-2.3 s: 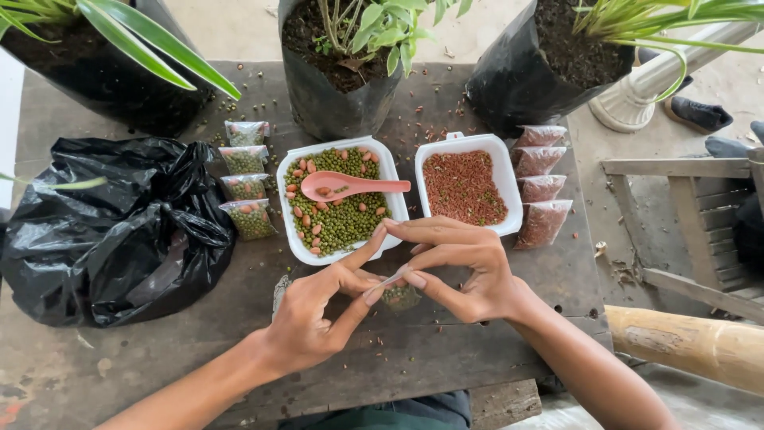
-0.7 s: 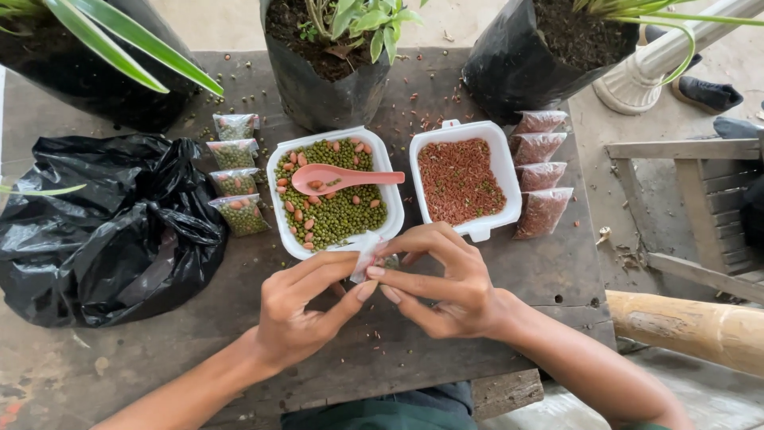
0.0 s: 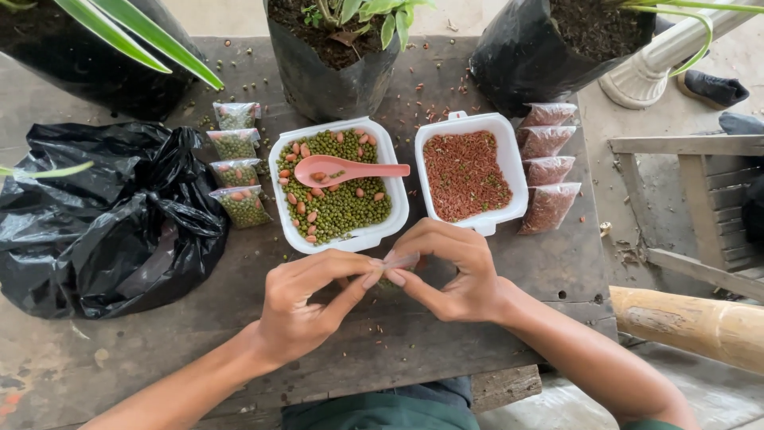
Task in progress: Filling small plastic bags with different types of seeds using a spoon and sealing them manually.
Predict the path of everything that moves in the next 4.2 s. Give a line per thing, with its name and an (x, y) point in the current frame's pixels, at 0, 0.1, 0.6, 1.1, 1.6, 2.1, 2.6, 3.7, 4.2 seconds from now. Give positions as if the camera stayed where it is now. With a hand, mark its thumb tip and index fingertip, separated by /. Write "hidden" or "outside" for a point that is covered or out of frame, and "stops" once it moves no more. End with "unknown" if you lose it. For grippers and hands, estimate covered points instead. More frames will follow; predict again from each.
small bag of green beans: (392, 270) (387, 278) (385, 271) (386, 288) (376, 292) (377, 304) (391, 297) (391, 277) (384, 274)
left hand: (373, 278)/(376, 271) (372, 277)/(377, 270) (362, 274)/(366, 266) (365, 290)/(365, 274) (340, 287)/(354, 272) (359, 296)/(369, 282) (384, 293)/(381, 284) (368, 277)/(368, 272) (391, 301)/(388, 252)
right hand: (391, 272)/(389, 261) (390, 274)/(389, 266) (403, 256)/(397, 252) (396, 279)/(388, 275) (389, 295)/(387, 289) (383, 309)/(379, 303) (401, 286)/(394, 280) (399, 263)/(407, 255) (401, 267)/(406, 261)

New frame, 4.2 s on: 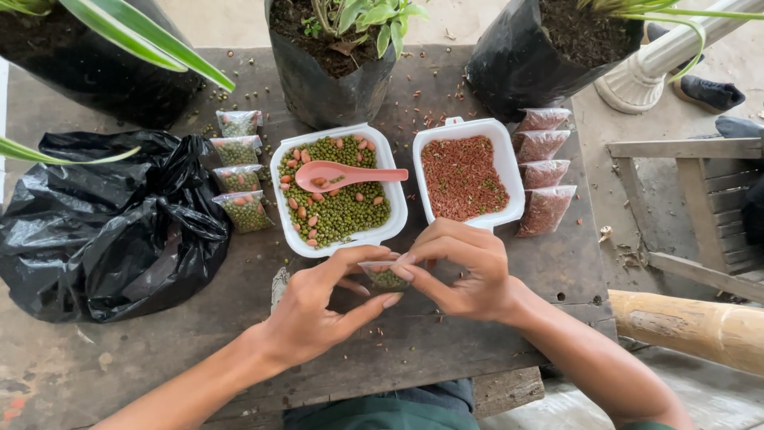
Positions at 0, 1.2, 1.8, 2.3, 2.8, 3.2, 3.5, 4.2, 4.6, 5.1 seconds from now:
small bag of green beans: (384, 275) (373, 276) (388, 286) (339, 305) (211, 220) (217, 214) (273, 263) (358, 296) (389, 312) (372, 309)
left hand: (391, 302)/(388, 253) (387, 308)/(375, 262) (378, 289)/(373, 282) (319, 308)/(322, 298) (150, 224)/(169, 181) (216, 245)/(191, 205) (258, 318)/(239, 254) (367, 361)/(324, 340) (373, 326)/(371, 312) (366, 321)/(361, 318)
right hand: (400, 268)/(405, 262) (391, 282)/(387, 278) (385, 310)/(380, 271) (334, 323)/(325, 284) (241, 246)/(207, 213) (232, 225)/(214, 191) (301, 286)/(295, 277) (374, 299)/(364, 289) (389, 305)/(369, 294) (385, 315)/(382, 307)

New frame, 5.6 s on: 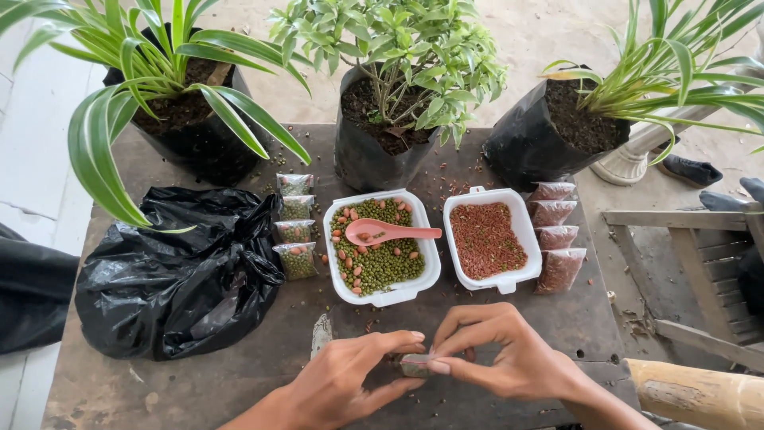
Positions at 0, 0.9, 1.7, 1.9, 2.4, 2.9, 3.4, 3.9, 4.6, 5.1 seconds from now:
small bag of green beans: (417, 364) (404, 345) (395, 336) (365, 323) (309, 305) (298, 288) (292, 287) stops
left hand: (416, 382)/(413, 338) (394, 359)/(396, 322) (375, 347)/(385, 330) (347, 340)/(349, 322) (310, 310)/(290, 293) (288, 288)/(276, 275) (286, 287)/(273, 281) (293, 287)/(279, 277) (291, 291)/(278, 272) (309, 302)/(278, 265)
right hand: (431, 365)/(426, 366) (405, 333)/(420, 352) (422, 331)/(419, 327) (364, 355)/(358, 323) (297, 308)/(300, 294) (281, 289)/(288, 274) (288, 286)/(283, 266) (285, 281)/(286, 260) (286, 284)/(288, 267) (298, 293)/(285, 254)

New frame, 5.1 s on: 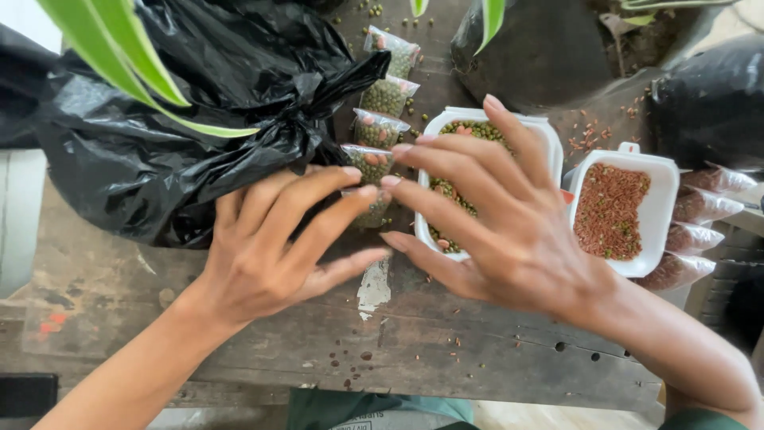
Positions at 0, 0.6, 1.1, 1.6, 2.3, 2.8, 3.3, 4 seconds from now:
left hand: (392, 246)/(365, 188) outside (641, 346)/(730, 394) outside (398, 363)/(380, 367) (574, 380)/(421, 420) (547, 361)/(521, 302) (120, 175)/(84, 148)
right hand: (384, 234)/(389, 181) outside outside/(520, 424) outside outside unknown

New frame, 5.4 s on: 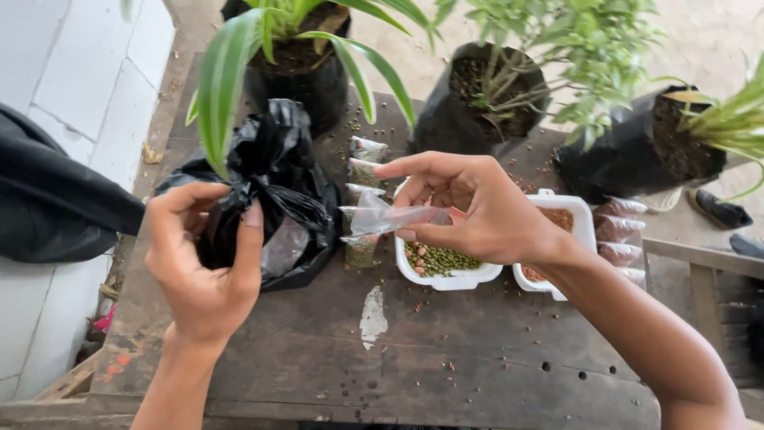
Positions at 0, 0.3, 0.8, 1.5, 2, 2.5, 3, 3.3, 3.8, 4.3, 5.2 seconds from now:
clear zip bag with red strip: (392, 216) (454, 272) (533, 253) (513, 269) (506, 287) (486, 308) (510, 303) (508, 304) (515, 314) stops
left hand: (256, 209)/(218, 193) (419, 304)/(400, 262) (526, 258)/(534, 252) (498, 289)/(498, 264) (501, 306)/(496, 247) (514, 325)/(512, 294) (500, 293)/(505, 291) (494, 299)/(504, 289) (500, 317)/(513, 295) (501, 307)/(515, 293) (519, 319)/(519, 292)
right hand: (398, 233)/(375, 178) (458, 275)/(436, 218) (542, 265)/(545, 265) (532, 270)/(526, 262) (532, 286)/(530, 291) (512, 311)/(514, 317) (540, 300)/(514, 315) (524, 296)/(508, 312) (518, 310)/(505, 313) (509, 306)/(507, 317) (506, 313)/(500, 309)

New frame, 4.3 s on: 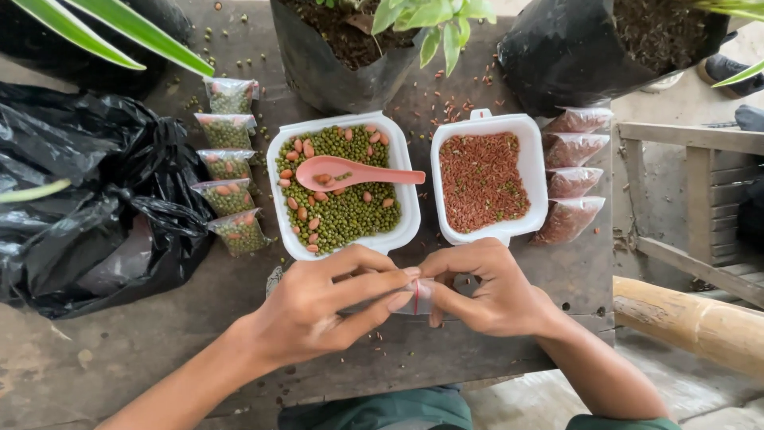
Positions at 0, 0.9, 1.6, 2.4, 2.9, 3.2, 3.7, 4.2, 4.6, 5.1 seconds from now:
clear zip bag with red strip: (412, 297) (412, 297) (295, 257) (316, 260) (300, 245) (306, 247) (304, 246) (300, 249) (292, 253) (283, 251)
pink plastic spoon: (351, 174) (351, 174) (351, 174) (365, 157) (383, 167) (395, 162) (389, 183) (398, 154) (360, 188) (295, 238)
left hand: (397, 295)/(412, 276) (420, 306)/(414, 277) (325, 260)/(317, 248) (348, 280)/(315, 236) (334, 259)/(302, 221) (338, 262)/(305, 222) (336, 261)/(303, 220) (335, 257)/(302, 225) (334, 258)/(296, 222) (329, 258)/(288, 218)
right hand: (412, 287)/(416, 296) (409, 296)/(408, 288) (434, 212)/(426, 188) (393, 162)/(417, 155) (388, 176)/(366, 166) (391, 145)/(411, 150) (401, 138)/(404, 174) (396, 88)/(418, 133) (357, 120)/(369, 155) (295, 196)/(299, 222)

